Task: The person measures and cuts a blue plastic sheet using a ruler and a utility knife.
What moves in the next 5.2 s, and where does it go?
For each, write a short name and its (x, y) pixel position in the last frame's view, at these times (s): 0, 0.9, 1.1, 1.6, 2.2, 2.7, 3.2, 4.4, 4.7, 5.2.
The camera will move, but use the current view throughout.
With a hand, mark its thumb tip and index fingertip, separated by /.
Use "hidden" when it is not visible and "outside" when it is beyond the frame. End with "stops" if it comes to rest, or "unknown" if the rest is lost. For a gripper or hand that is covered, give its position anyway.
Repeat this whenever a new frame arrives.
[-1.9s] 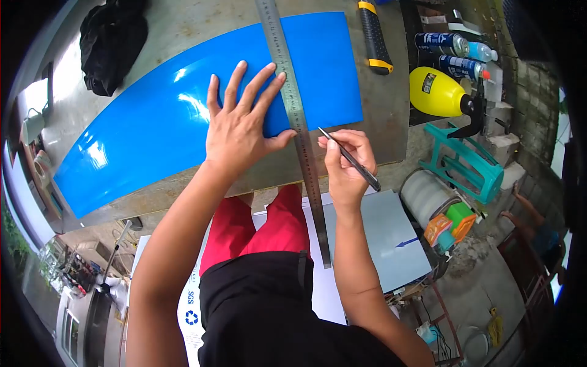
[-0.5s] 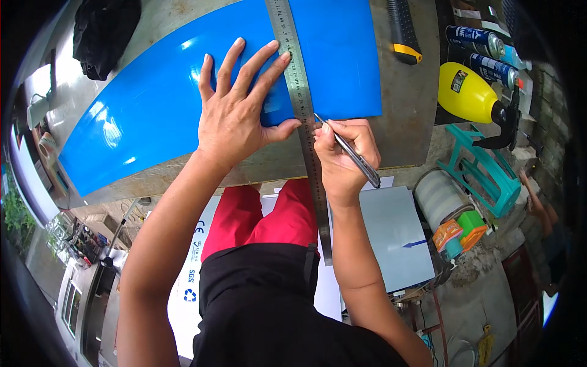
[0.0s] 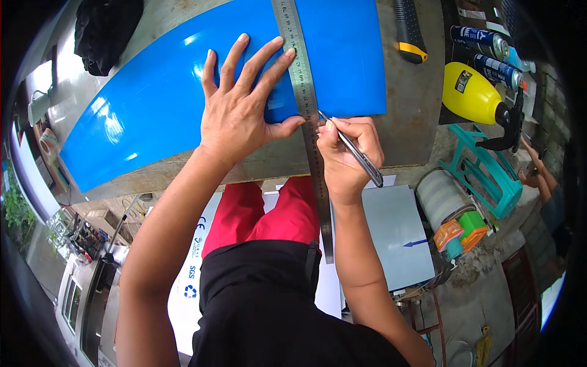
long steel ruler: (308, 109) (307, 108) (307, 108) (308, 109) (306, 113) (96, 254) (141, 246) (191, 155) (190, 155) (196, 148)
black pen: (352, 149) (353, 148) (352, 148) (364, 149) (330, 214) (275, 287) (196, 275) (219, 156) (217, 157) (211, 154)
right hand: (329, 123)/(336, 122) (326, 122)/(335, 122) (326, 122)/(336, 124) (337, 128)/(345, 128) (319, 218)/(324, 207) (281, 286)/(272, 279) (200, 280)/(189, 270) (233, 158)/(220, 145) (231, 157)/(223, 148) (226, 145)/(225, 144)

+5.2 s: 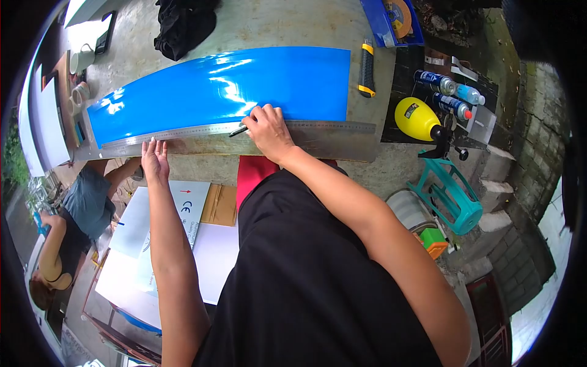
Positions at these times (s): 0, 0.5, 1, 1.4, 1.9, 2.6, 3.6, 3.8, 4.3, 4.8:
long steel ruler: (223, 128) (225, 126) (219, 128) (217, 127) (193, 132) (185, 128) stops
black pen: (240, 130) (278, 123) (361, 130) (362, 130) (363, 127) (363, 123) hidden hidden hidden hidden
left hand: (153, 139)/(144, 140) (161, 140)/(148, 139) (213, 139)/(187, 125) unknown
right hand: (251, 127)/(250, 127) (287, 125)/(279, 115) (354, 131)/(358, 120) (354, 132)/(358, 123) (353, 131)/(357, 123) (354, 127)/(357, 118) stops

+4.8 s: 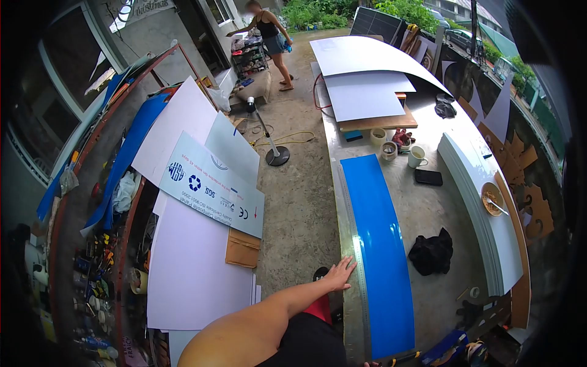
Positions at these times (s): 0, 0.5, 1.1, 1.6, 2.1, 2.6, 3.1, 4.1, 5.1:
long steel ruler: (359, 257) (358, 257) (358, 260) (359, 262) (359, 263) (360, 272) (361, 280) hidden (357, 258)

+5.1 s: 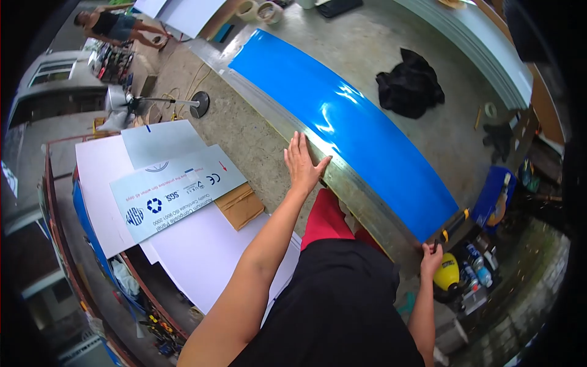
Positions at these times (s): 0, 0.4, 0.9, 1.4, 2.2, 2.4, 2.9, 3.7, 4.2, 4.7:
long steel ruler: (325, 147) (318, 138) (317, 135) (333, 142) (317, 134) (316, 134) (317, 138) (325, 148) (321, 147) (322, 142)
left hand: (331, 159)/(302, 134) (297, 126)/(269, 105) (300, 127)/(273, 103) unknown

